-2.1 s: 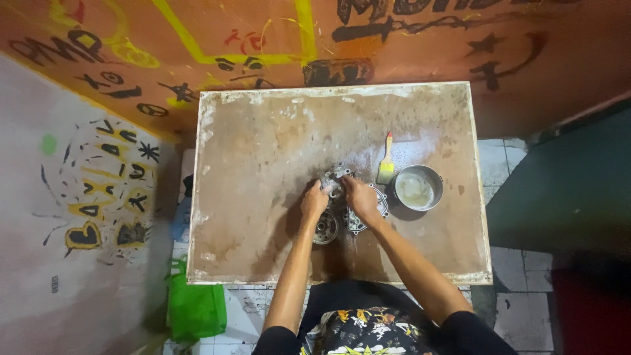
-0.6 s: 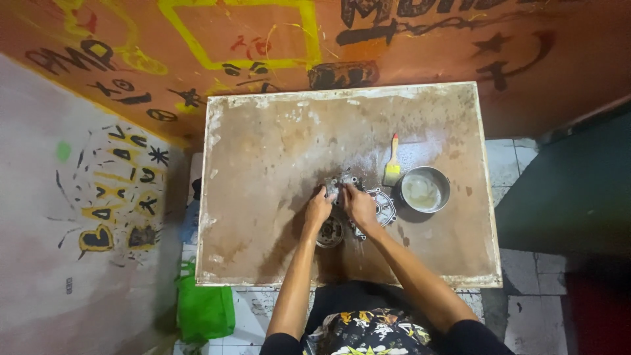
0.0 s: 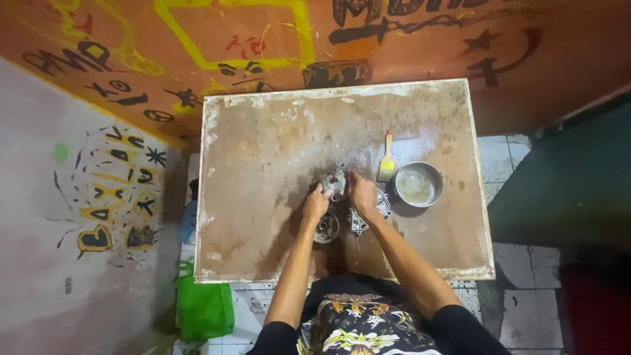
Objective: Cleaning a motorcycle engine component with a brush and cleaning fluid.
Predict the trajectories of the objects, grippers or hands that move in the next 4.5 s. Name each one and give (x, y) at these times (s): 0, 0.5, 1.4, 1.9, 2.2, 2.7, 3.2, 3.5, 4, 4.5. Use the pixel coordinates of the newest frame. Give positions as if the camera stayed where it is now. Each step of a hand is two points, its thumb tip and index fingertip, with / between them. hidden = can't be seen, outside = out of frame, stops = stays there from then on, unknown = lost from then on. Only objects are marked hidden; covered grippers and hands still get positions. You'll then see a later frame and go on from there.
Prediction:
right hand: (345, 176)/(347, 175) (344, 177)/(346, 180) (346, 185)/(348, 182) (347, 182)/(347, 180) (347, 186)/(346, 185) (354, 176)/(351, 169) (350, 175)/(347, 171) (349, 190)/(347, 187) (352, 177)/(351, 175) (347, 187)/(344, 184)

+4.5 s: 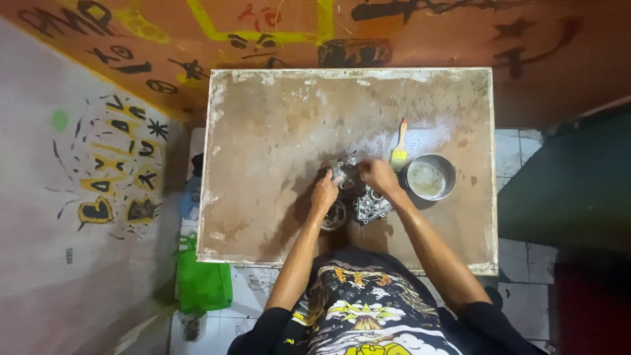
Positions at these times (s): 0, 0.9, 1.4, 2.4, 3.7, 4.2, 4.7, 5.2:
right hand: (359, 168)/(356, 166) (359, 166)/(358, 163) (354, 172)/(354, 166) (333, 170)/(342, 166) (359, 172)/(357, 169) (359, 169)/(358, 165) (358, 168)/(355, 163) (359, 170)/(359, 168)

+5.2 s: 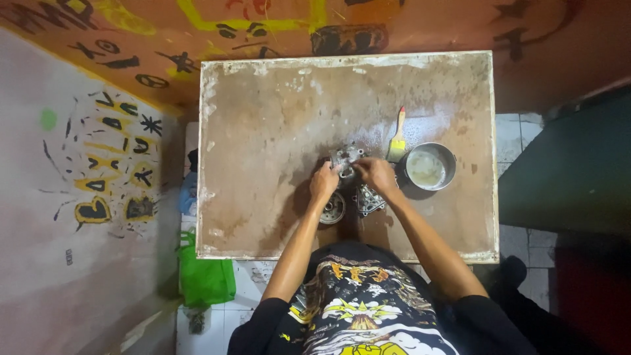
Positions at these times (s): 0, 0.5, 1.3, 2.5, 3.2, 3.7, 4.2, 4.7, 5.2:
small dark scrubbing brush: (353, 165) (351, 161) (361, 158) (359, 157) (364, 170) (355, 170) (358, 158) (344, 163) (337, 160)
right hand: (356, 162)/(356, 160) (355, 163)/(353, 161) (359, 159)/(362, 156) (360, 160)/(358, 155) (364, 171)/(361, 166) (356, 167)/(361, 168) (356, 159)/(355, 158) (347, 162)/(345, 158) (336, 157)/(342, 156)

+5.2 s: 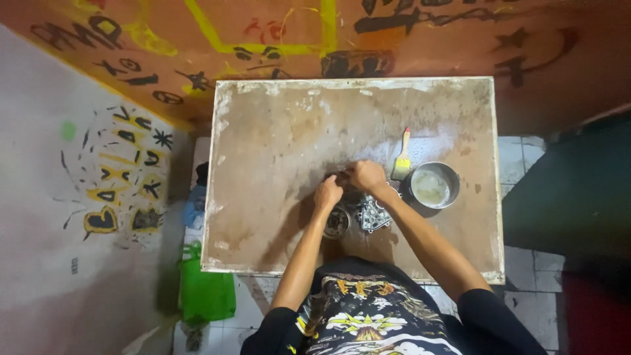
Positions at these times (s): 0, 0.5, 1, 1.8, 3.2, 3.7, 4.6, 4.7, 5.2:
silver metal engine cylinder head: (343, 181) (342, 181) (353, 178) (352, 181) (357, 177) stops
small dark scrubbing brush: (345, 174) (355, 175) (365, 177) (369, 184) (373, 170) (360, 167) stops
left hand: (338, 185)/(336, 175) (337, 180)/(337, 177) (345, 178)/(340, 175) (343, 181)/(337, 177) (368, 186)/(338, 162) (352, 186)/(338, 161) stops
right hand: (345, 170)/(350, 170) (342, 173)/(347, 173) (365, 178)/(365, 176) (368, 183)/(368, 178) (375, 171)/(379, 165) (361, 168)/(363, 164) (363, 169)/(366, 164) (364, 171)/(367, 166) (363, 164)/(364, 160)

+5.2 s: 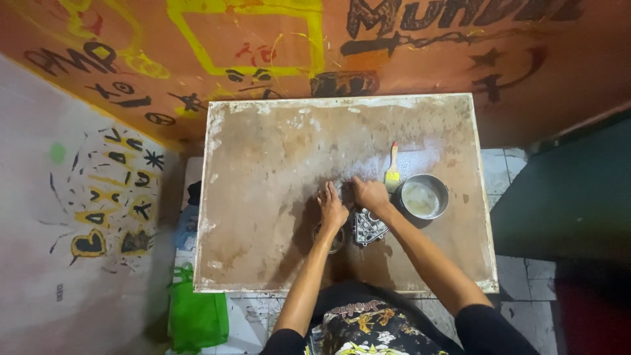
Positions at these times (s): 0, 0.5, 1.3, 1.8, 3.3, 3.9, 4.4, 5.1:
small dark scrubbing brush: (349, 182) (353, 184) (350, 184) (348, 183) (350, 177) (353, 190) (346, 198) (355, 190)
right hand: (354, 183)/(355, 179) (357, 189)/(358, 181) (352, 188)/(355, 184) (349, 185)/(350, 181) (353, 181)/(354, 178) (355, 194)/(355, 189) (346, 200)/(347, 195) (361, 185)/(362, 184)

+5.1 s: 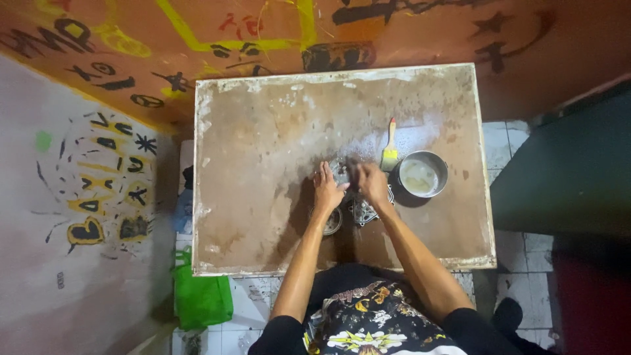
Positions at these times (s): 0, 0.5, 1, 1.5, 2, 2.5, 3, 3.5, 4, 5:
small dark scrubbing brush: (354, 172) (356, 168) (345, 175) (352, 177) (353, 176) (356, 177) (338, 192) (353, 182) (359, 174) (346, 199)
left hand: (348, 184)/(323, 161) (348, 185)/(324, 162) (339, 185)/(324, 162) (345, 188)/(325, 162) (349, 193)/(324, 161) (347, 197)/(325, 161) (334, 194)/(324, 160) (344, 198)/(323, 163) (346, 198)/(323, 162) (338, 195)/(324, 161)
right hand: (360, 165)/(361, 165) (356, 173)/(358, 168) (345, 181)/(348, 176) (351, 181)/(351, 176) (353, 177)/(356, 176) (362, 180)/(362, 176) (348, 197)/(345, 188) (353, 189)/(354, 179) (360, 176)/(365, 172) (349, 205)/(350, 193)

